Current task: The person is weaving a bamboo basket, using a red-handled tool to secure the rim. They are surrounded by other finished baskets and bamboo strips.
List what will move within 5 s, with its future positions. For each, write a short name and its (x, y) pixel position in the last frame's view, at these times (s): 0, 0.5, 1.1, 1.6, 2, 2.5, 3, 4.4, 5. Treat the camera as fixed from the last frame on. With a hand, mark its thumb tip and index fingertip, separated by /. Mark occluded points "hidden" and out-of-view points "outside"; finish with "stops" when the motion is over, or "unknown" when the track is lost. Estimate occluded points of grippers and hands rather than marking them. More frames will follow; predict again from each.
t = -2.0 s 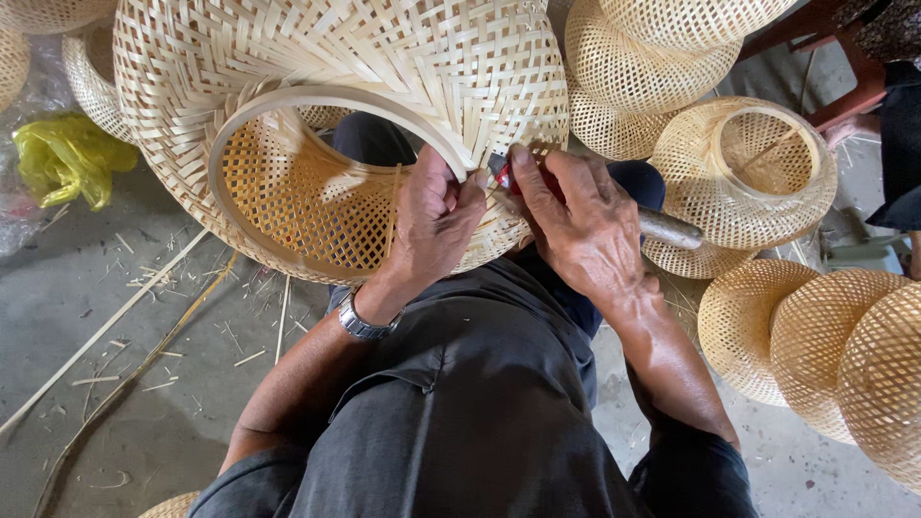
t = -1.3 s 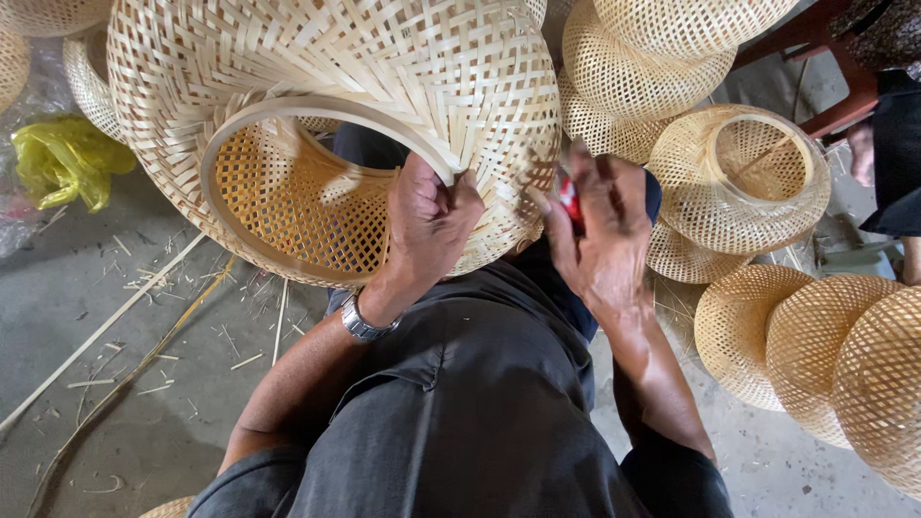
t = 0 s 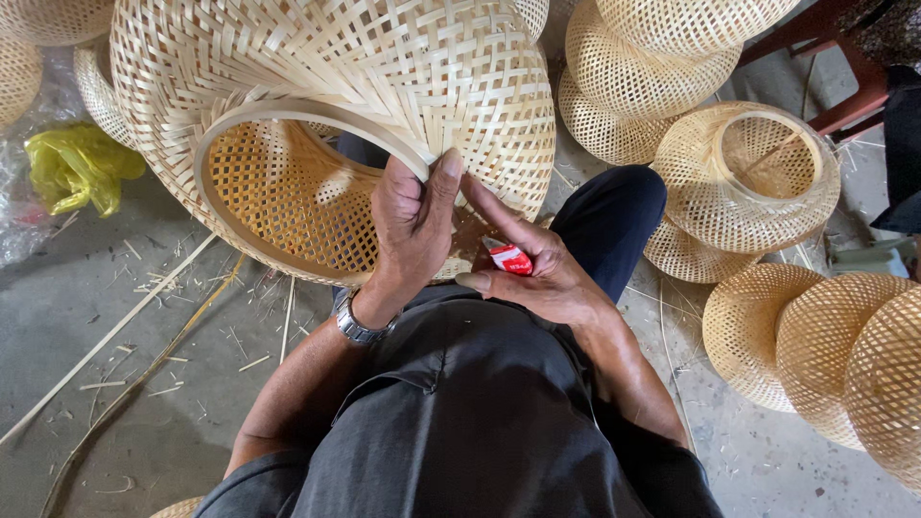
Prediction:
round woven bamboo basket: (332, 127) (334, 127) (335, 125) (338, 126) (306, 123) (348, 108) (380, 107) (476, 41) (456, 54)
red-handled knife tool: (514, 263) (519, 261) (519, 257) (524, 255) (597, 183) (559, 189) (572, 203) (531, 266) (592, 218)
left hand: (453, 161)/(449, 144) (456, 166)/(451, 147) (459, 166)/(455, 148) (466, 172)/(458, 148) (472, 174)/(465, 152) (486, 224)/(473, 204) (380, 121)/(399, 87) (494, 81)/(525, 74) (332, 77)/(407, 57)
right hand: (468, 288)/(473, 183) (475, 276)/(486, 165) (469, 271)/(484, 155) (477, 270)/(489, 157) (540, 172)/(576, 112) (504, 187)/(551, 93) (530, 189)/(572, 119) (549, 184)/(534, 194) (663, 158)/(604, 133)

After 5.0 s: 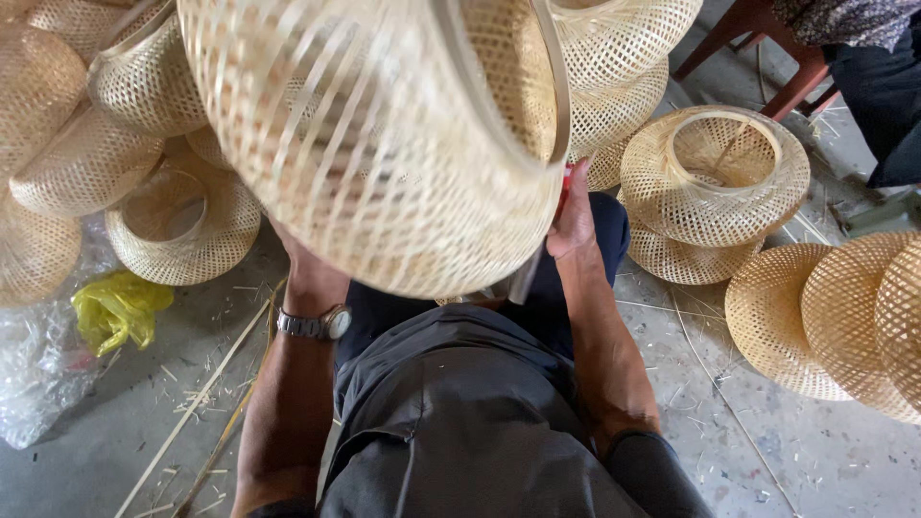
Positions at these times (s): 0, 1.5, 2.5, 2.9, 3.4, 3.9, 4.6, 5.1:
round woven bamboo basket: (377, 122) (417, 173) (170, 289) (261, 352) (265, 310) (254, 316) (165, 9) outside
red-handled knife tool: (544, 230) (590, 227) (540, 245) (545, 279) (537, 277) (527, 274) stops
left hand: (270, 161)/(332, 133) (281, 218)/(322, 200) (132, 274)/(136, 269) (304, 305)/(273, 316) (312, 306)/(281, 290) (313, 317)/(276, 308) (226, 123)/(189, 62) outside
right hand: (588, 163)/(535, 155) (573, 175)/(571, 172) (519, 197)/(504, 208) (526, 229)/(511, 243) (524, 236)/(510, 250) (510, 238)/(503, 248) (502, 238)/(504, 247) (510, 241)/(508, 249)

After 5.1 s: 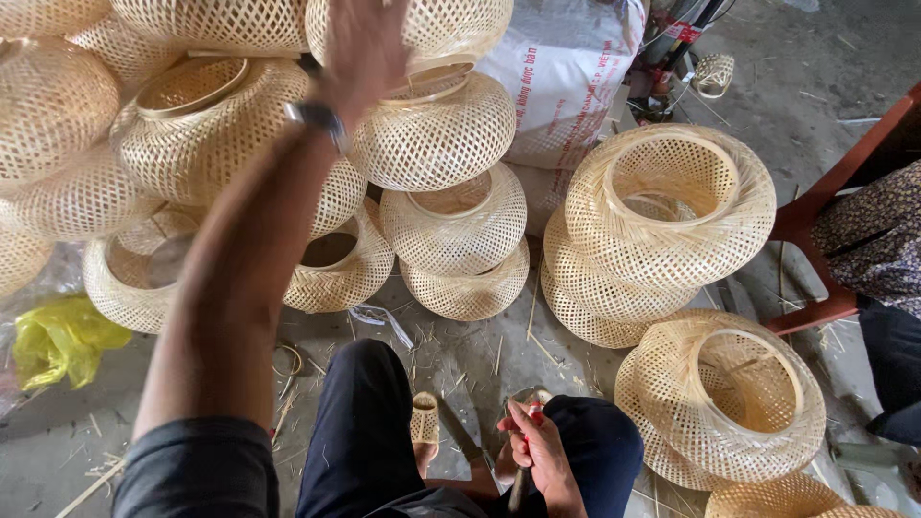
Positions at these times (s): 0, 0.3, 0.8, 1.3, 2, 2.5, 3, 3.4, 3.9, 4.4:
round woven bamboo basket: (671, 204) (671, 204) (671, 204) (671, 204) (671, 204) (671, 204) (645, 201) (648, 195) (626, 162) (534, 213)
red-handled knife tool: (527, 446) (513, 445) (505, 433) (511, 423) (521, 416) (587, 348) (647, 255) (649, 256) (644, 242) (595, 339)
left hand: (411, 60)/outside (434, 261)/(427, 210) (383, 359)/(372, 323) (382, 356)/(368, 329) (380, 359)/(365, 333) (379, 358)/(366, 333) (376, 357)/(361, 333) (378, 353)/(362, 329) (388, 340)/(372, 314) (346, 291)/(322, 265)
right hand: (516, 408)/(511, 411) (503, 410)/(501, 406) (495, 406)/(493, 405) (498, 397)/(493, 415) (513, 388)/(506, 384) (569, 318)/(568, 329) (599, 246)/(631, 197) (602, 253)/(633, 206) (595, 236)/(627, 196) (536, 353)/(559, 302)

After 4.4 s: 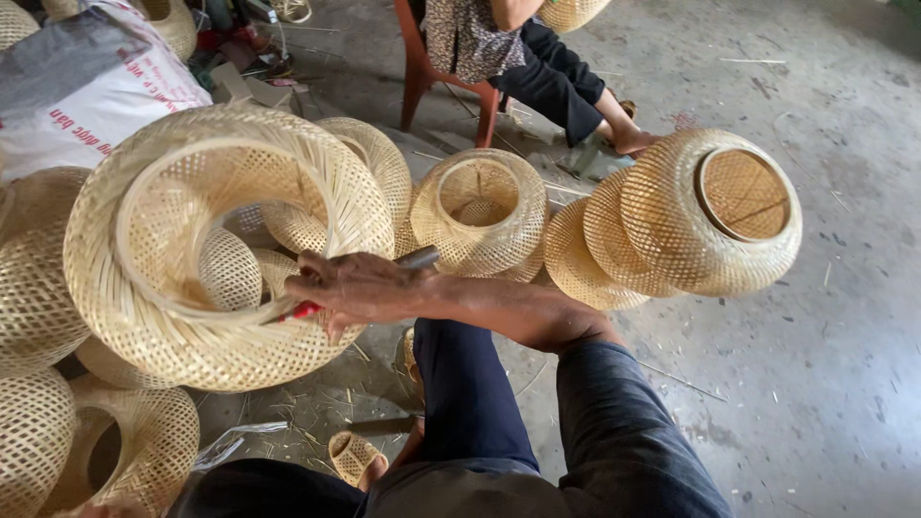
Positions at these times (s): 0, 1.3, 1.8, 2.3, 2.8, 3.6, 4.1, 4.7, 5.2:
round woven bamboo basket: (230, 245) (214, 422) outside outside outside outside outside outside outside
red-handled knife tool: (353, 288) (393, 419) (360, 512) (387, 400) (381, 423) (389, 501) (386, 487) (400, 471) (426, 369)
left hand: (146, 463)/(95, 470) outside (50, 481)/(70, 451) outside outside outside outside outside outside
right hand: (328, 339)/(294, 294) (369, 429)/(327, 422) outside (344, 440)/(331, 337) (338, 436)/(329, 357) outside/(280, 512) outside (336, 509)/outside (373, 345)/(355, 319)

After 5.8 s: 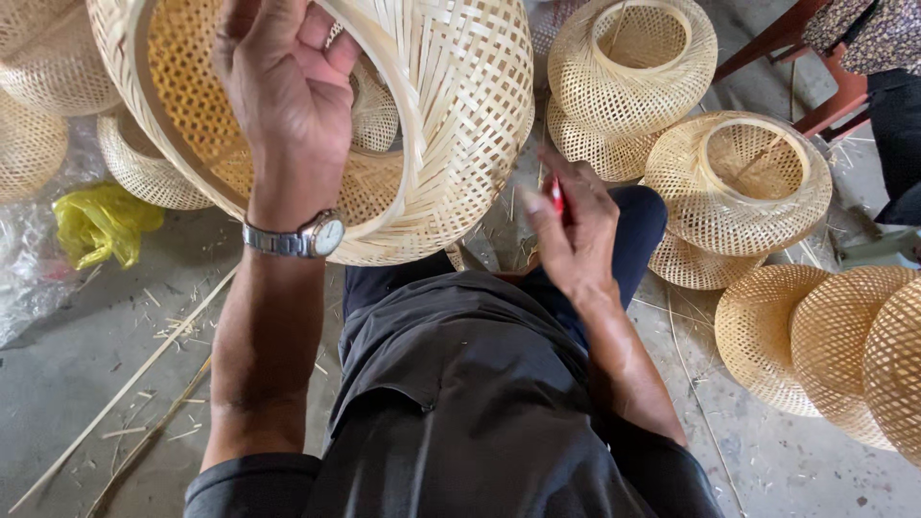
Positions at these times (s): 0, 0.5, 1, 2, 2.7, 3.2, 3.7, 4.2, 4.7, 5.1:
round woven bamboo basket: (311, 104) (276, 114) (302, 56) (370, 84) (354, 92) (348, 62) (371, 65) (344, 66) (284, 62) (265, 75)
red-handled knife tool: (558, 209) (523, 206) (492, 201) (486, 210) (580, 180) (570, 200) (530, 223) (530, 231) (579, 187) (564, 180)
left hand: outside (294, 18)/outside outside (302, 37)/(320, 50) (364, 62)/(358, 27) (474, 115)/(475, 107) (481, 96)/(473, 71) (476, 133)/(462, 71) (482, 135)/(473, 86) (475, 146)/(467, 82)
right hand: (531, 181)/(545, 151) (493, 181)/(502, 157) (490, 193)/(498, 147) (468, 213)/(485, 167) (537, 165)/(582, 114) (531, 191)/(583, 101) (496, 189)/(544, 130) (541, 171)/(560, 137) (534, 174)/(578, 93) (528, 164)/(571, 95)

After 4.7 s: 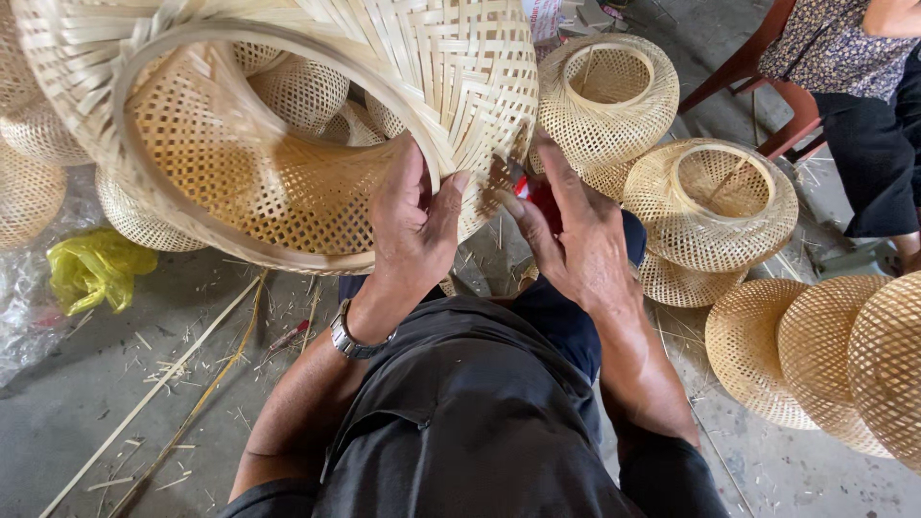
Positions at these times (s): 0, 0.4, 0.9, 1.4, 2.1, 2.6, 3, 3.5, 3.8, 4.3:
round woven bamboo basket: (281, 115) (264, 127) (370, 150) (314, 139) (311, 150) (329, 165) (366, 192) (353, 196) (352, 193) (351, 188)
red-handled knife tool: (554, 213) (541, 207) (570, 218) (589, 236) (586, 227) (571, 227) (553, 223) (565, 218) (552, 220) (558, 224)
left hand: (462, 170)/(451, 128) (456, 180)/(445, 125) (452, 192)/(448, 146) (470, 197)/(455, 142) (478, 194)/(461, 137) (469, 187)/(456, 139) (464, 204)/(461, 178) (464, 206)/(456, 192) stops
right hand: (512, 203)/(546, 130) (506, 194)/(541, 132) (535, 206)/(555, 157) (533, 230)/(545, 174) (520, 216)/(530, 170) (503, 216)/(509, 170) (501, 219)/(495, 181) (514, 209)/(498, 182) (490, 222)/(494, 189) (501, 227)/(499, 190)

